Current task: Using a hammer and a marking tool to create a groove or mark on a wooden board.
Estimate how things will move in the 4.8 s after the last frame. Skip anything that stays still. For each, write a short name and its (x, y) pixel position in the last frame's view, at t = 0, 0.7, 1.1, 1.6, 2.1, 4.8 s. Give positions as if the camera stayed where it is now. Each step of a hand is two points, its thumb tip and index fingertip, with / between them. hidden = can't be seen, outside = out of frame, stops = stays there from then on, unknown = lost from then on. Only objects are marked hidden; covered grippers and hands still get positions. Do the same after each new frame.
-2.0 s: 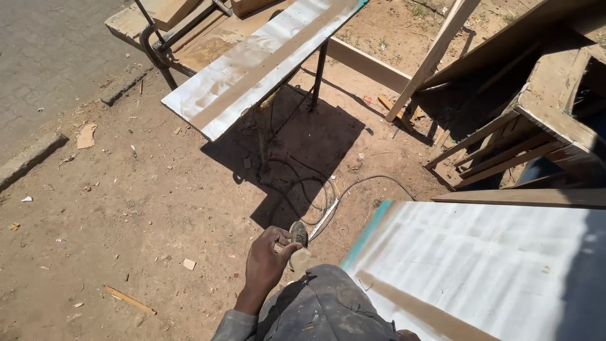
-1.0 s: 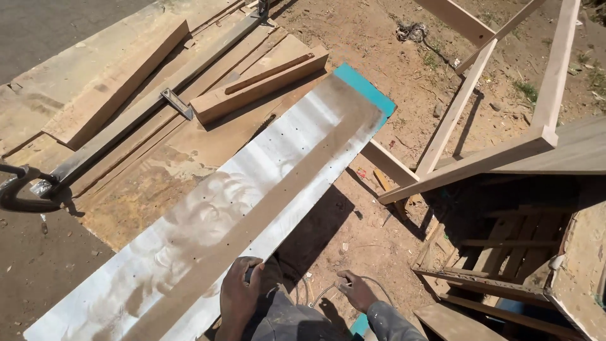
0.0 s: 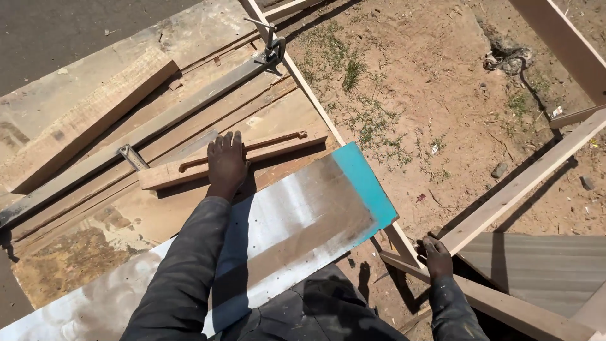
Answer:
grooved wooden block: (233, 159) (204, 275) (181, 333) outside (181, 334) outside
left hand: (247, 162)/(238, 136) (210, 289)/(200, 264) (201, 334)/(187, 313) (197, 338)/(182, 318) (198, 338)/(184, 317) unknown
right hand: (427, 242)/(426, 241) (380, 196)/(376, 190) (249, 290)/(250, 281) (243, 312)/(238, 293) (245, 283)/(255, 277) unknown

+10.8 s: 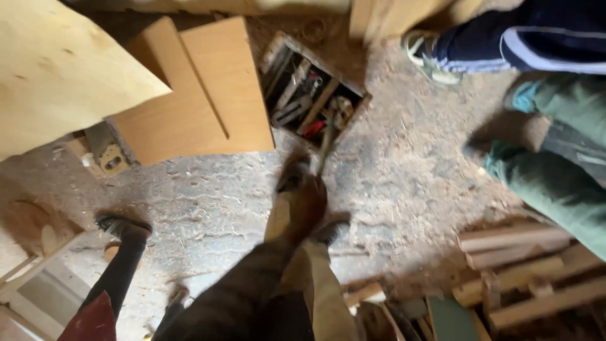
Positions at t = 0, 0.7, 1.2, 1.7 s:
steel claw hammer: (327, 142) (360, 227) (355, 251) (358, 244)
left hand: (326, 180)/(318, 182) (291, 100)/(294, 98) (291, 80)/(287, 74) (285, 89)/(287, 92)

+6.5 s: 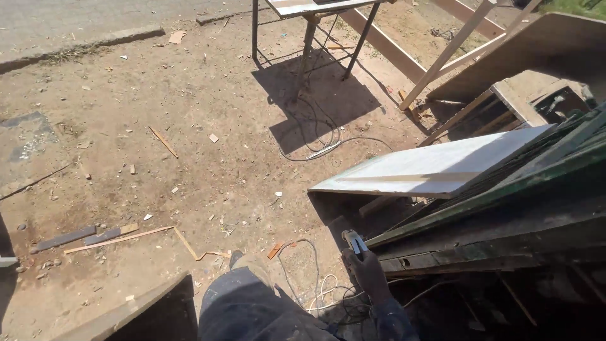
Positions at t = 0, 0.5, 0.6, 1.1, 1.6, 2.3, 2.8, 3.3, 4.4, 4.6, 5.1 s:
steel claw hammer: (357, 248) (367, 154) (369, 141) (374, 96) (392, 32) (408, 14) outside outside outside outside outside
blue-handled chisel: hidden (217, 144) (231, 97) (309, 5) outside outside outside stops

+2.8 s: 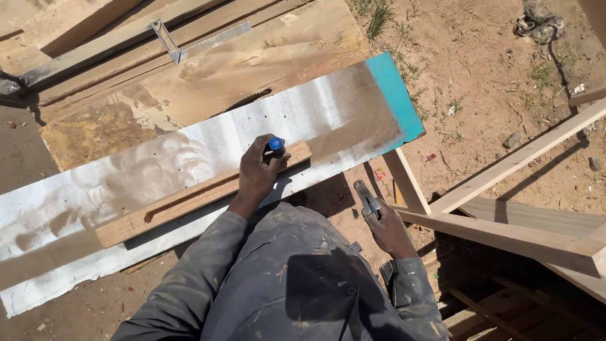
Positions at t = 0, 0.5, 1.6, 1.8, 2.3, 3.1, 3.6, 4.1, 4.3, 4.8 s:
steel claw hammer: (370, 204) (305, 160) (299, 151) (293, 154) (302, 153) (354, 205) (328, 155) (322, 156) stops
blue-handled chisel: (274, 149) (280, 146) (270, 152) (268, 152) (269, 152) (272, 142) (304, 140) (249, 149) (262, 144) (276, 140)
left hand: (290, 154)/(278, 141) (287, 153)/(283, 139) (288, 154)/(281, 137) (290, 154)/(285, 139) (282, 159)/(282, 143) (288, 154)/(279, 136) (309, 147)/(307, 133) (254, 148)/(253, 138) (277, 149)/(269, 139) (283, 148)/(283, 134)
right hand: (371, 209)/(370, 209) (309, 175)/(308, 152) (301, 172)/(307, 142) (296, 175)/(299, 148) (302, 172)/(316, 166) (354, 214)/(353, 222) (313, 157)/(321, 164) (303, 155)/(314, 162) stops

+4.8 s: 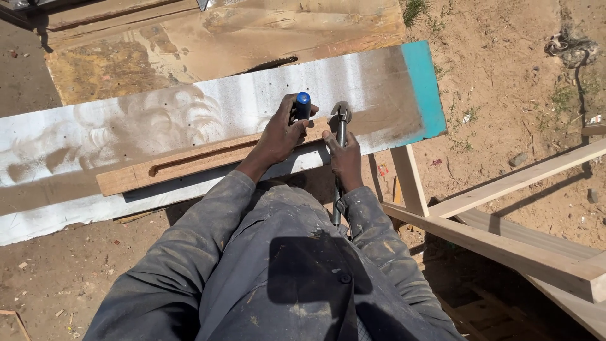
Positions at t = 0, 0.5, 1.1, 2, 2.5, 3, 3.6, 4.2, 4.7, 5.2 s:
steel claw hammer: (341, 134) (340, 134) (341, 135) (309, 153) (319, 156) (329, 173) (374, 194) (413, 281) (382, 204) (316, 135)
blue-handled chisel: (301, 107) (298, 113) (301, 125) (288, 123) (287, 131) (289, 129) (292, 127) (290, 131) (279, 131) (275, 128)
left hand: (308, 116)/(309, 102) (312, 123)/(310, 106) (307, 132)/(314, 119) (290, 132)/(311, 120) (295, 140)/(315, 127) (290, 137)/(310, 122) (293, 137)/(310, 122) (292, 142)/(309, 125) (281, 147)/(297, 122) (250, 160)/(245, 137)
right hand: (323, 131)/(331, 139) (323, 131)/(331, 140) (323, 132)/(333, 141) (300, 176)/(322, 152) (307, 174)/(315, 188) (325, 192)/(318, 175) (321, 191)/(313, 184) (367, 231)/(351, 243) (363, 215)/(343, 226) (307, 156)/(307, 177)

